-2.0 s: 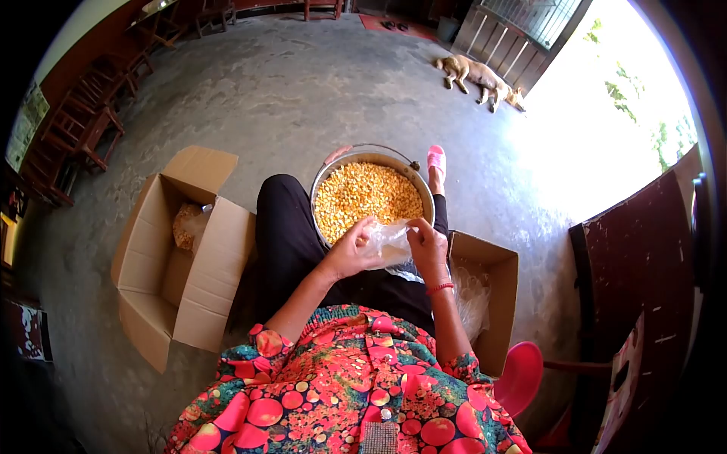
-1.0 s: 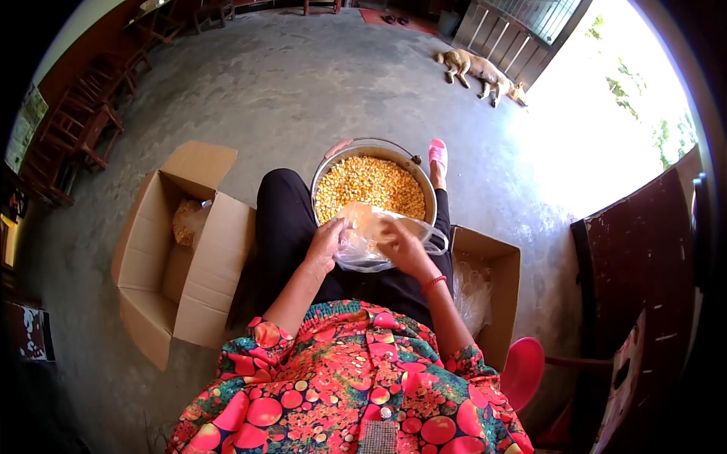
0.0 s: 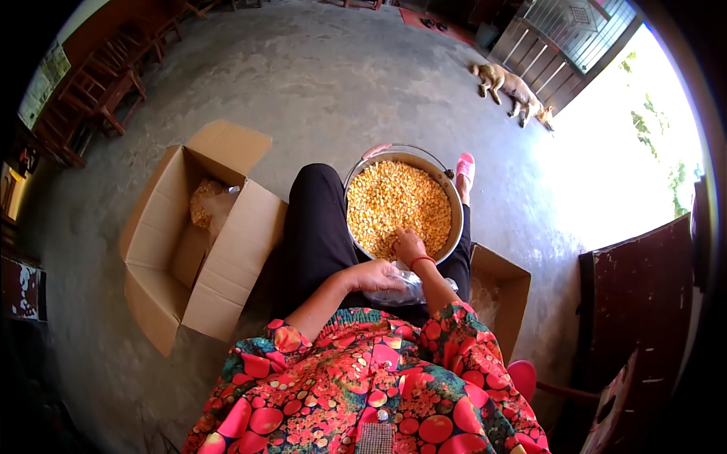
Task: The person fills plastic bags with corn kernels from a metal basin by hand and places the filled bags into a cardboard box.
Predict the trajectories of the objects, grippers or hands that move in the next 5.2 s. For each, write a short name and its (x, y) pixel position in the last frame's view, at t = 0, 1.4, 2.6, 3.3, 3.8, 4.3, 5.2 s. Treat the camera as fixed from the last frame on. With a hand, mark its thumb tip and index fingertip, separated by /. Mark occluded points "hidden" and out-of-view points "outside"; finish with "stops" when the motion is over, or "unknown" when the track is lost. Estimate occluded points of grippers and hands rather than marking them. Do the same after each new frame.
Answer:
clear plastic bag: (400, 287) (410, 238) (426, 256) (403, 245) (421, 246) (425, 242) (400, 243)
left hand: (403, 287)/(404, 289) (397, 228)/(395, 201) (395, 245)/(391, 251) (377, 215)/(385, 221) (397, 264)/(398, 256) (393, 262)/(394, 257) (376, 216)/(382, 219)
right hand: (396, 242)/(398, 231) (422, 244)/(426, 225) (388, 219)/(386, 211) (413, 225)/(406, 225) (375, 208)/(371, 204) (359, 235)/(365, 235) (423, 210)/(418, 215)

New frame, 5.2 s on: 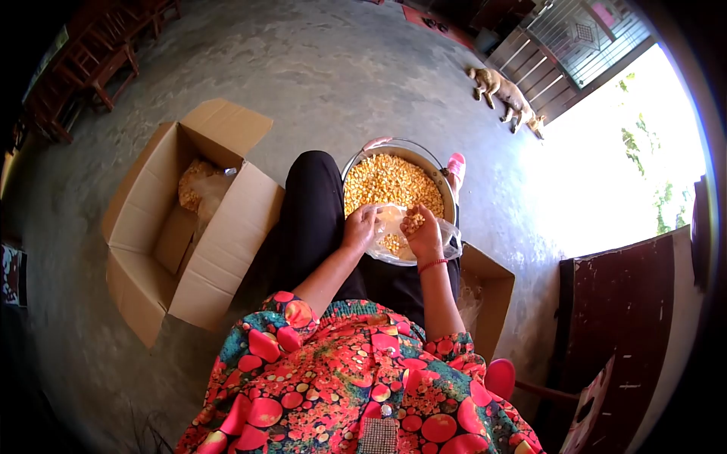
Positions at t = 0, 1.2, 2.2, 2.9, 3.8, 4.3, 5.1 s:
clear plastic bag: (396, 237) (428, 238) (399, 235) (412, 242) (422, 241) (401, 244) (400, 235)
left hand: (375, 209)/(380, 211) (394, 247)/(393, 248) (374, 210)/(382, 215) (393, 244)/(390, 246) (389, 252)/(389, 252) (383, 226)/(384, 231) (374, 202)/(383, 211)
right hand: (422, 206)/(417, 210) (378, 203)/(382, 189) (433, 195)/(426, 194) (403, 189)/(394, 193) (364, 226)/(360, 224) (416, 192)/(411, 194) (428, 228)/(430, 222)

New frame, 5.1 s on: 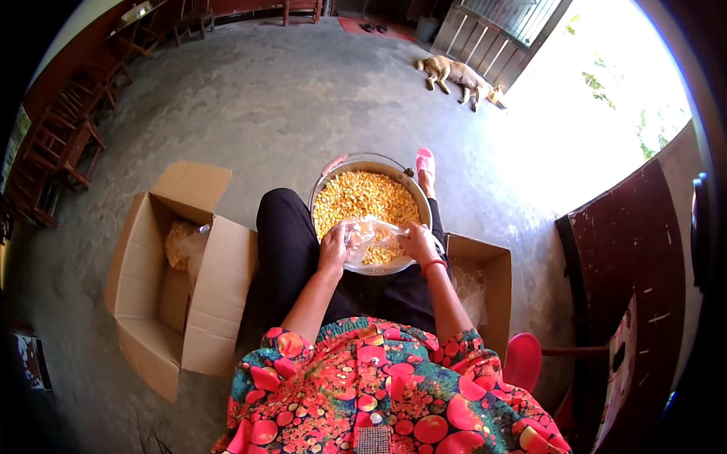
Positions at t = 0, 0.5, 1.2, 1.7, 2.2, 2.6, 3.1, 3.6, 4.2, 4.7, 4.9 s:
clear plastic bag: (376, 246) (359, 201) (366, 207) (367, 205) (368, 204) (369, 205) (372, 209) (372, 209) (366, 205) (369, 211) (369, 210)
left hand: (340, 222)/(353, 229) (323, 208)/(336, 205) (338, 221)/(336, 213) (339, 221)/(347, 224) stops
right hand: (403, 231)/(404, 226) (389, 162)/(388, 159) (361, 250)/(367, 240) (369, 243)/(368, 248) (387, 225)/(381, 226) (368, 207)/(363, 206) (370, 256)/(371, 251) (378, 240)/(375, 242) (373, 215)/(370, 208) (379, 244)/(381, 240) (374, 254)/(376, 248)

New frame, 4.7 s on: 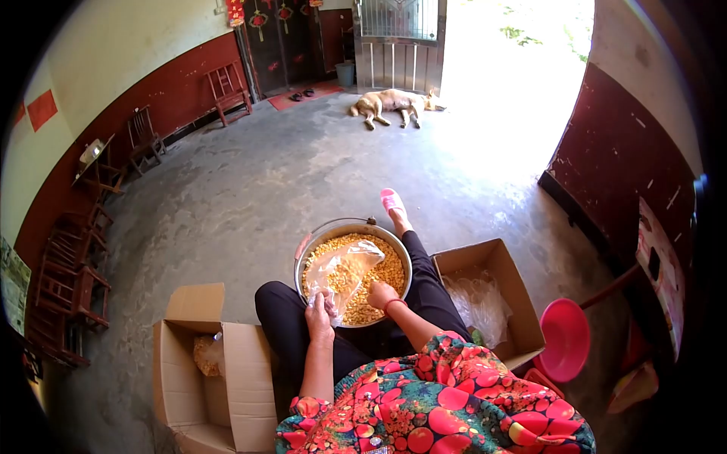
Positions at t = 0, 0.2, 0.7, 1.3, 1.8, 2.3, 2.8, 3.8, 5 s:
right hand: (368, 295)/(370, 290) (368, 305)/(369, 299) (363, 308)/(367, 307) (365, 284)/(362, 286) (335, 275)/(331, 275) (358, 308)/(361, 298) (362, 294)/(362, 296) (343, 282)/(339, 280) (364, 290)/(362, 293)

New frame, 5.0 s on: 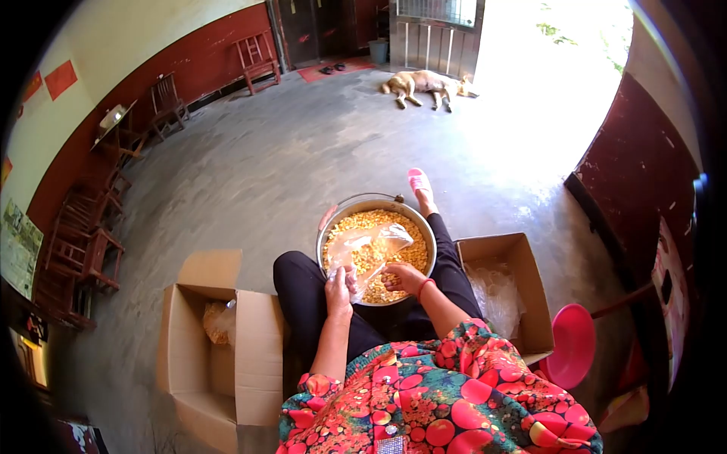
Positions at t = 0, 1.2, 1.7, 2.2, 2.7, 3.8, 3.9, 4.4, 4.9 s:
right hand: (387, 268)/(384, 271) (367, 291)/(375, 282) (383, 273)/(380, 276) (393, 264)/(388, 264) (356, 259)/(352, 254) (382, 295)/(387, 292) (380, 297)/(386, 293) (392, 265)/(390, 266) (381, 252)/(379, 252)

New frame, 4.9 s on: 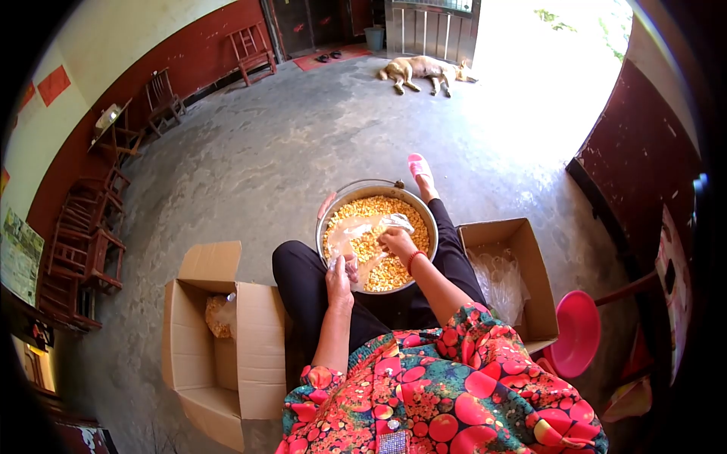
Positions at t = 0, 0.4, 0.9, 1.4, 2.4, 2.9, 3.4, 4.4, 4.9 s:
right hand: (382, 239)/(379, 239) (379, 277)/(381, 269) (380, 269)/(381, 272) (386, 259)/(385, 264) (388, 267)/(389, 265) (376, 281)/(376, 274) (386, 255)/(384, 259) (384, 270)/(387, 267) (378, 272)/(377, 273)

